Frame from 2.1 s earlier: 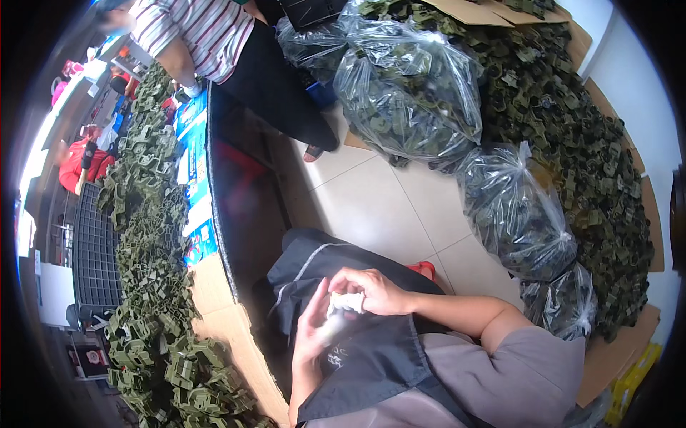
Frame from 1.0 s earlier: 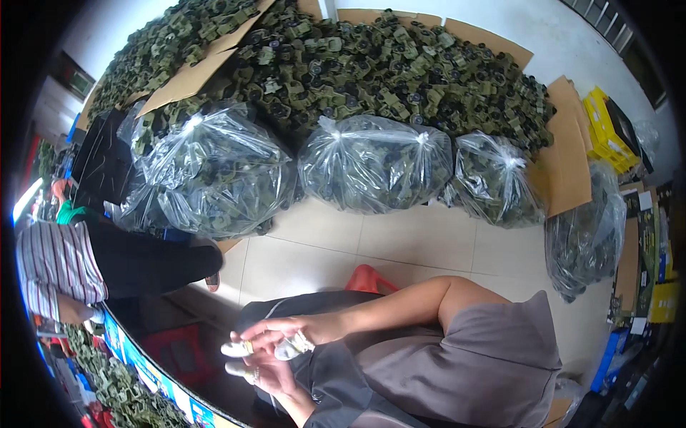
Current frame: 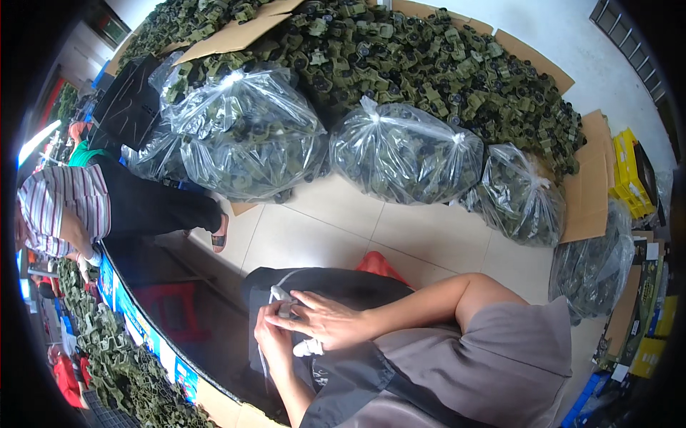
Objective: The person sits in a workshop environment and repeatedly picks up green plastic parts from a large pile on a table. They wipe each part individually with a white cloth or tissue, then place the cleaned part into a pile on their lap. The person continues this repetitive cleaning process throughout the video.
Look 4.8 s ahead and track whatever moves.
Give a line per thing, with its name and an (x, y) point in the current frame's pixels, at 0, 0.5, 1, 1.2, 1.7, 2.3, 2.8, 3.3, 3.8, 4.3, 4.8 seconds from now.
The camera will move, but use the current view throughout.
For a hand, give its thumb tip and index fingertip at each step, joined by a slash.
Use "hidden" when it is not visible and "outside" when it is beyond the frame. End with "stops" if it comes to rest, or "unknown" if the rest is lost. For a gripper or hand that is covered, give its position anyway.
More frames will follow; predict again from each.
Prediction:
left hand: (284, 312)/(281, 304) (287, 304)/(276, 288) (292, 301)/(286, 285) (284, 294)/(275, 277) (235, 332)/(235, 318) (255, 341)/(232, 330) (254, 343)/(242, 343) (253, 345)/(237, 349) (246, 343)/(246, 339) (253, 346)/(253, 329) (255, 342)/(255, 333)
right hand: (310, 342)/(270, 318) (312, 245)/(308, 211) (443, 183)/(442, 174) (312, 241)/(284, 248) (257, 331)/(232, 316) (258, 335)/(245, 339) (255, 334)/(239, 322) (257, 329)/(245, 314) (259, 325)/(246, 314) (255, 325)/(248, 314) (262, 338)/(249, 338)

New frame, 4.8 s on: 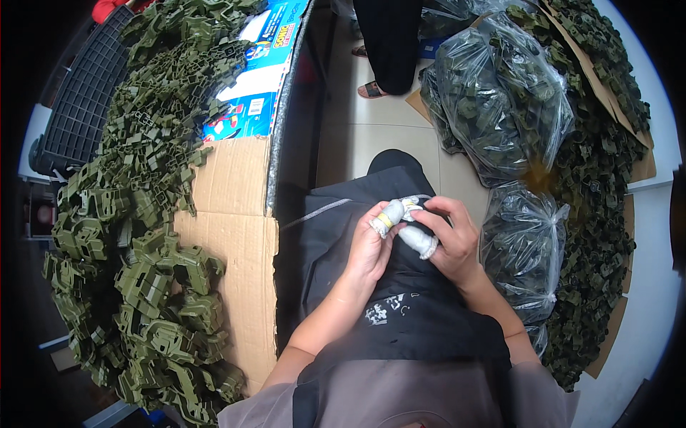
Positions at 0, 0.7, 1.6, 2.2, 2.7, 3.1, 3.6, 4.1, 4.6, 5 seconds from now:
left hand: (390, 209)/(397, 204) (398, 215)/(403, 209) (395, 206)/(399, 204) (388, 201)/(390, 195) (367, 201)/(369, 196) (365, 195)/(348, 185) (381, 202)/(383, 198) (385, 205)/(391, 203) (381, 202)/(389, 201) (390, 221)/(393, 217)
right hand: (418, 225)/(421, 213) (442, 214)/(443, 206) (428, 254)/(429, 240) (418, 216)/(420, 205) (420, 219)/(421, 195) (410, 202)/(407, 194) (409, 201)/(408, 194) (409, 202)/(408, 196) (412, 213)/(407, 191) (413, 228)/(398, 205)

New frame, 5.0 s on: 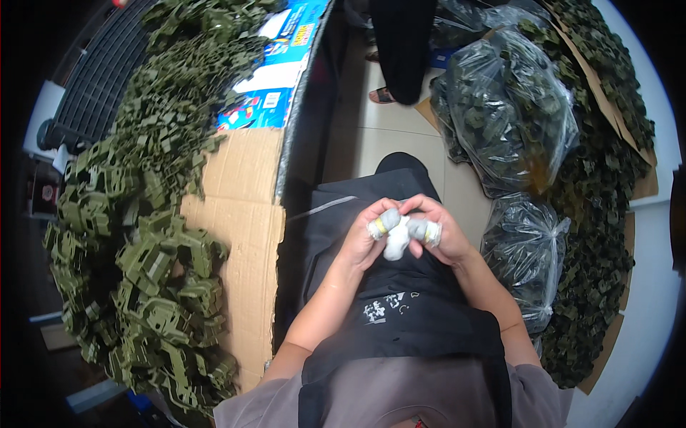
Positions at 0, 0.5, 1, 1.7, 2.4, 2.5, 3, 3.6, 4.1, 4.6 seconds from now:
left hand: (392, 217)/(395, 214) (383, 210)/(374, 197) (407, 234)/(404, 223) (377, 256)/(396, 254) (330, 308)/(295, 304) (327, 303)/(309, 294) (323, 298)/(307, 298) (348, 283)/(335, 274) (341, 281)/(339, 273) (307, 298)/(296, 292)
right hand: (413, 224)/(400, 202) (451, 225)/(428, 177) (468, 240)/(431, 181) (444, 246)/(398, 195) (331, 321)/(298, 244) (335, 307)/(300, 242) (343, 259)/(279, 246) (334, 331)/(300, 295) (355, 336)/(306, 317) (344, 337)/(303, 287)

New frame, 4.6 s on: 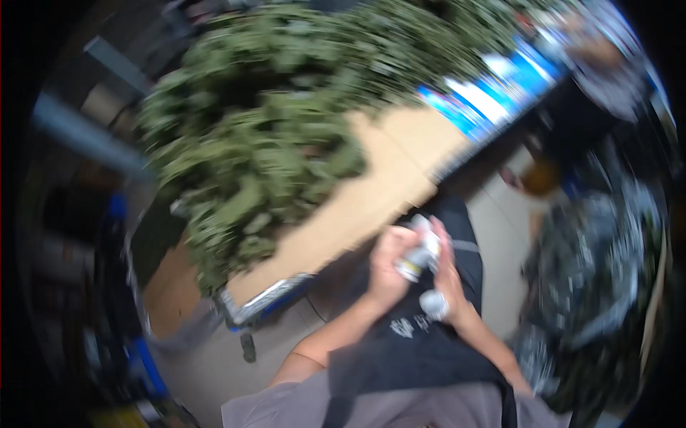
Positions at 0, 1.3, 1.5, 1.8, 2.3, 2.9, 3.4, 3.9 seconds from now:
left hand: (422, 248)/(422, 237) (223, 236)/(180, 201) (337, 172)/(313, 166) (388, 183)/(361, 179) (365, 183)/(319, 146) (334, 241)/(229, 214) (132, 351)/(127, 370) (296, 275)/(285, 227)
right hand: (416, 297)/(443, 237) (404, 258)/(401, 225) (391, 258)/(422, 239) (401, 225)/(392, 210) (412, 211)/(405, 162) (338, 268)/(336, 220) (487, 225)/(481, 213) (475, 296)/(453, 196)

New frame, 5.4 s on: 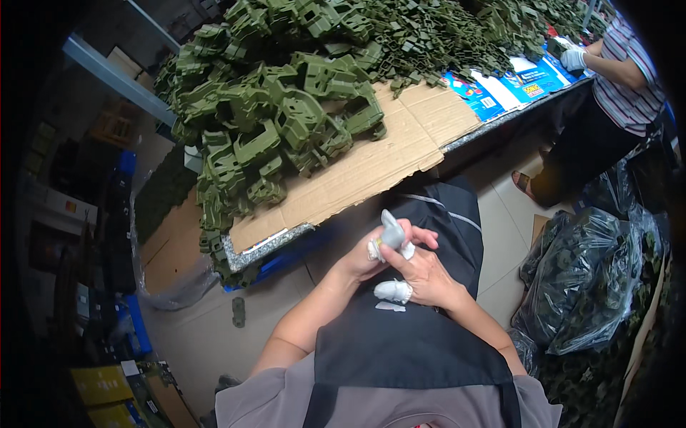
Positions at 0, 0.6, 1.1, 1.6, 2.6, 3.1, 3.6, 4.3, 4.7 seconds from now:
green plastic toy chassis: hidden hidden hidden hidden hidden hidden hidden (438, 176) (331, 185)
green plastic toy chassis: hidden hidden hidden hidden hidden hidden hidden (465, 118) (520, 155)
left hand: (391, 249)/(406, 243) (453, 231)/(466, 220) (442, 191)/(452, 199) (406, 180)/(398, 155) (134, 340)/(115, 347) (112, 302)/(97, 302) (297, 166)/(276, 125) (443, 202)/(417, 135) (310, 206)/(350, 186)
right hand: (379, 291)/(377, 244) (472, 257)/(476, 257) (491, 217)/(487, 219) (406, 219)/(393, 182) (420, 235)/(403, 220) (418, 244)/(401, 229) (345, 102)/(323, 61) (498, 175)/(502, 111) (504, 181)/(512, 154)

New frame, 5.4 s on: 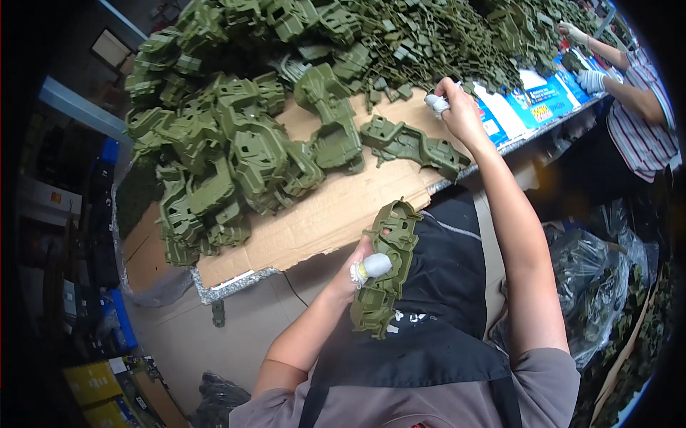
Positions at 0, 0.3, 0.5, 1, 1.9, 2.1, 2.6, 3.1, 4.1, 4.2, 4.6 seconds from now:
green plastic toy chassis: (386, 267) (400, 283) (398, 290) (394, 291) (417, 264) (413, 263) (413, 263) (411, 268) (406, 284) (409, 276) (373, 219)
green plastic toy chassis: (414, 148) (414, 148) (414, 148) (414, 148) (414, 148) (414, 148) (414, 148) (414, 148) (414, 148) (414, 148) (451, 135)
small green plastic clip: (446, 94) (438, 256) (431, 269) (423, 264) hidden hidden hidden hidden hidden hidden hidden
left hand: (376, 252)/(386, 226) (407, 271)/(420, 251) (411, 278)/(420, 262) (411, 281)/(419, 263) (412, 247)/(425, 245) (404, 247)/(423, 253) (406, 248)/(426, 250) (411, 246)/(430, 256) (410, 265)/(410, 251) (412, 263)/(412, 241) (342, 213)/(376, 200)
right hand: (433, 101)/(439, 93) (448, 271)/(446, 260) (451, 287)/(436, 270) (439, 277)/(428, 266) (501, 118)/(489, 96) (491, 95)/(479, 79) (486, 92)/(481, 87) (504, 126)/(494, 112) (436, 315)/(415, 309) (439, 298)/(420, 283) (463, 186)/(477, 145)

